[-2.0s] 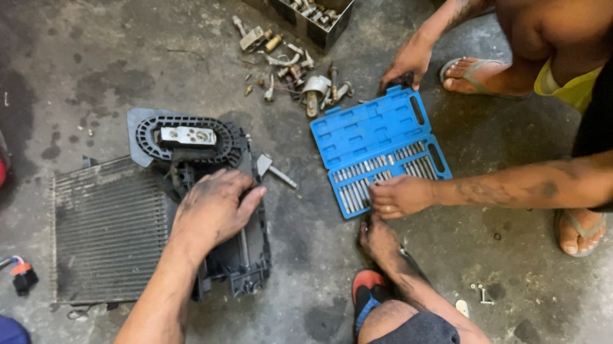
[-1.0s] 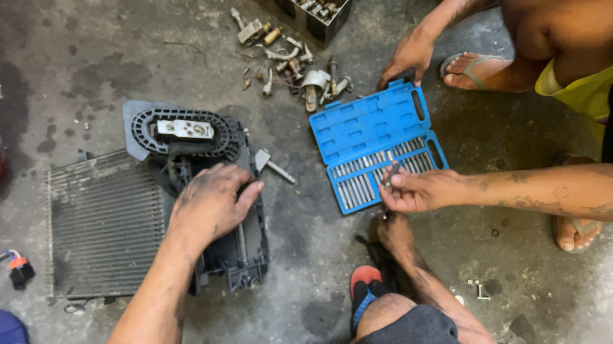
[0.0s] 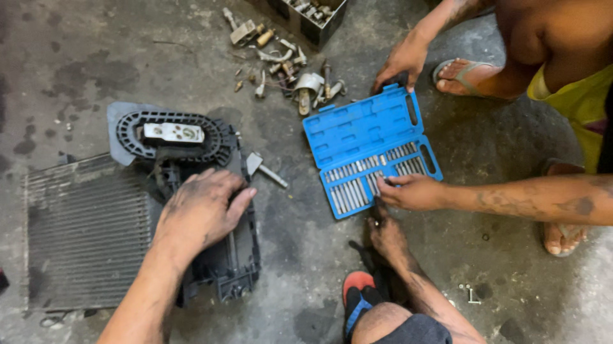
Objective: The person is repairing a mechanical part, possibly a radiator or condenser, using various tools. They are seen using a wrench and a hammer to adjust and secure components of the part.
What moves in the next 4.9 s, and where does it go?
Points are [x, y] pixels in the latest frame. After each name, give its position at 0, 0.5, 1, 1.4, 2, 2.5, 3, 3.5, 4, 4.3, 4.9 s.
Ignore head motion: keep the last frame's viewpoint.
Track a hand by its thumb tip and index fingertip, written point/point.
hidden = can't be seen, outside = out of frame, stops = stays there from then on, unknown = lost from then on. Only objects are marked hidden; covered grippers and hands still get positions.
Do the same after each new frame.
long steel driver bit: hidden hidden hidden hidden hidden hidden hidden hidden hidden [375, 176] [330, 157]
left hand: [250, 195]/[239, 190] [260, 189]/[246, 186] [266, 193]/[254, 187] [267, 185]/[255, 181] [266, 179]/[254, 177] [267, 175]/[254, 175] [270, 170]/[256, 171] [274, 169]/[260, 169] [271, 175]/[259, 174] [269, 182]/[257, 180] [264, 189]/[254, 185]
right hand: [367, 214]/[376, 188] [371, 215]/[383, 185] [381, 191]/[387, 175] [378, 180]/[393, 162] [373, 191]/[378, 165] [375, 191]/[368, 163] [373, 185]/[372, 172] [371, 198]/[371, 189] [393, 156]/[391, 148] [374, 179]/[377, 179] [323, 166]/[321, 155]

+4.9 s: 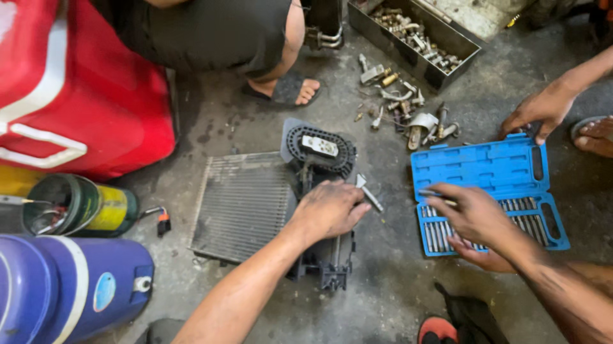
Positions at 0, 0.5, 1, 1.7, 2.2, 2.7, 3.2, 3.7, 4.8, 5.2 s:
long steel driver bit: [436, 197] [335, 142] [328, 138] [323, 144] [459, 228] [474, 231] [488, 233] hidden hidden hidden
left hand: [368, 210]/[358, 205] [360, 207]/[352, 205] [357, 203]/[346, 201] [352, 205]/[340, 206] [358, 207]/[346, 202] [364, 200]/[353, 194] [369, 198]/[355, 192] [366, 200]/[355, 193] [355, 214]/[347, 207] [356, 209]/[353, 202]
right hand: [427, 204]/[425, 193] [329, 148]/[330, 141] [320, 144]/[326, 141] [314, 146]/[321, 140] [453, 218]/[460, 211] [492, 258]/[496, 238] [475, 223]/[483, 222] [515, 225]/[525, 223] [506, 228]/[504, 221] [480, 206]/[494, 206]

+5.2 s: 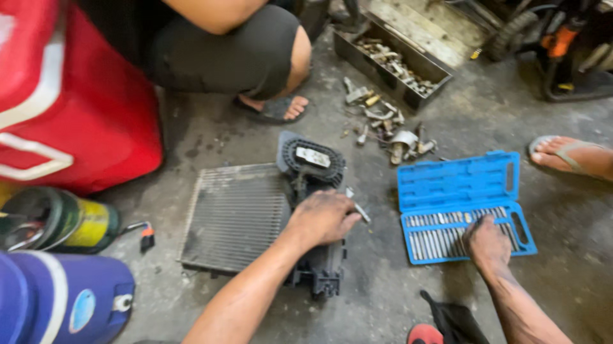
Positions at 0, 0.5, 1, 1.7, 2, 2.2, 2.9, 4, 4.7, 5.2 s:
hammer-shaped metal block with pipe handle: [357, 205] [357, 205] [357, 205] [357, 205] [357, 205] [357, 205] [357, 205] [357, 205] [357, 205] [383, 164]
long steel driver bit: [471, 227] [344, 147] [332, 148] [422, 168] [503, 228] [485, 227] [340, 144] [330, 147] [330, 138] [334, 136]
left hand: [358, 219]/[353, 213] [354, 219]/[345, 215] [352, 217]/[343, 213] [352, 220]/[344, 214] [356, 217]/[345, 213] [358, 215]/[344, 210] [359, 210]/[350, 208] [360, 210]/[350, 208] [331, 147]/[325, 138] [334, 144]/[327, 136]
right hand: [467, 217]/[480, 217] [330, 152]/[340, 152] [319, 150]/[330, 151] [409, 170]/[415, 167] [491, 219]/[493, 218] [474, 218]/[475, 214] [332, 142]/[335, 140] [326, 146]/[327, 142] [362, 178]/[372, 179] [378, 168]/[376, 171]

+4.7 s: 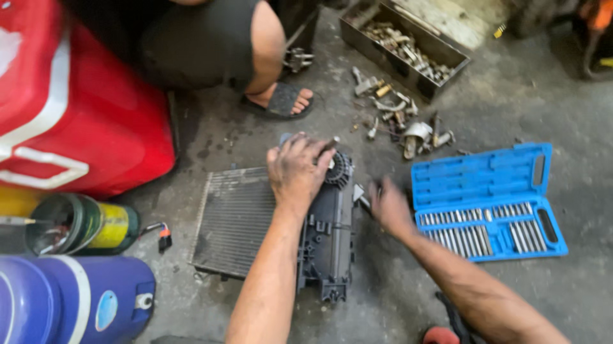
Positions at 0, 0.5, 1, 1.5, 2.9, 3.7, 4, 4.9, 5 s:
hammer-shaped metal block with pipe handle: [362, 198] [391, 164] [438, 104] [406, 129] [431, 128] [367, 225] stops
long steel driver bit: [329, 144] [334, 141] [337, 144] [337, 142] [335, 144] [332, 143] [330, 144] [327, 145] [346, 128]
right hand: [368, 181]/[380, 181] [386, 171]/[384, 173] [417, 147]/[418, 143] [392, 176]/[398, 175] [403, 163]/[410, 169] [362, 156]/[357, 142] [341, 135]/[338, 113] [328, 137]/[326, 145] [347, 122]/[341, 133]

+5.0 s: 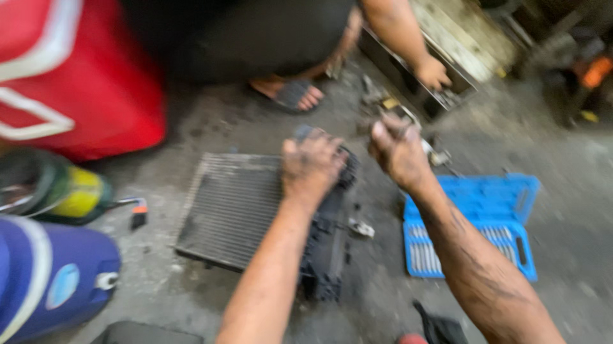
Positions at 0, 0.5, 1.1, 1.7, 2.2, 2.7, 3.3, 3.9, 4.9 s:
long steel driver bit: [374, 132] [476, 258] [508, 277] [492, 262] hidden hidden hidden hidden hidden
steel driver bit: hidden hidden hidden hidden hidden hidden hidden [457, 240] [345, 159]
left hand: [340, 158]/[337, 146] [337, 153]/[327, 156] [334, 159]/[328, 160] [332, 159]/[325, 160] [335, 154]/[326, 160] [334, 156]/[328, 159] [334, 156]/[329, 158] [344, 152]/[335, 152] [310, 145]/[314, 132]
right hand: [376, 126]/[367, 136] [485, 251]/[477, 241] [509, 271]/[501, 265] [483, 261]/[497, 268] [488, 266]/[499, 264] [468, 265]/[475, 262] [456, 247]/[461, 235] [448, 239]/[461, 226] [340, 165]/[341, 157]

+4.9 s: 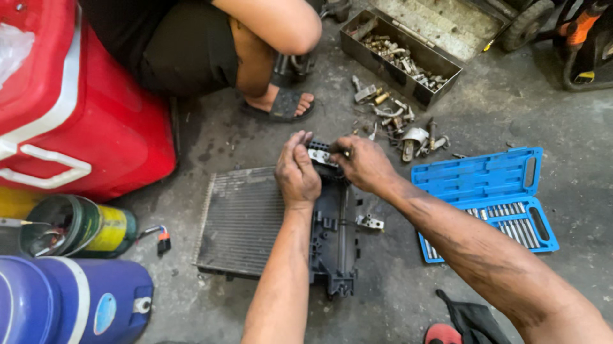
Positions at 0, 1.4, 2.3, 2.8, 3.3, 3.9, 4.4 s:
steel driver bit: [337, 153] [482, 217] hidden hidden hidden hidden hidden
steel driver bit: hidden hidden [468, 237] [463, 218] [335, 124] [344, 148] [332, 149]
left hand: [299, 144]/[302, 132] [312, 143]/[312, 134] [312, 143]/[313, 134] [313, 142]/[312, 133] [311, 143]/[312, 134] [312, 143]/[314, 135] [315, 146]/[318, 137]
right hand: [334, 159]/[334, 152] [463, 212]/[473, 213] [457, 230]/[462, 218] [448, 207]/[449, 205] [328, 143]/[335, 134] [338, 151]/[343, 151] [336, 158]/[336, 152]

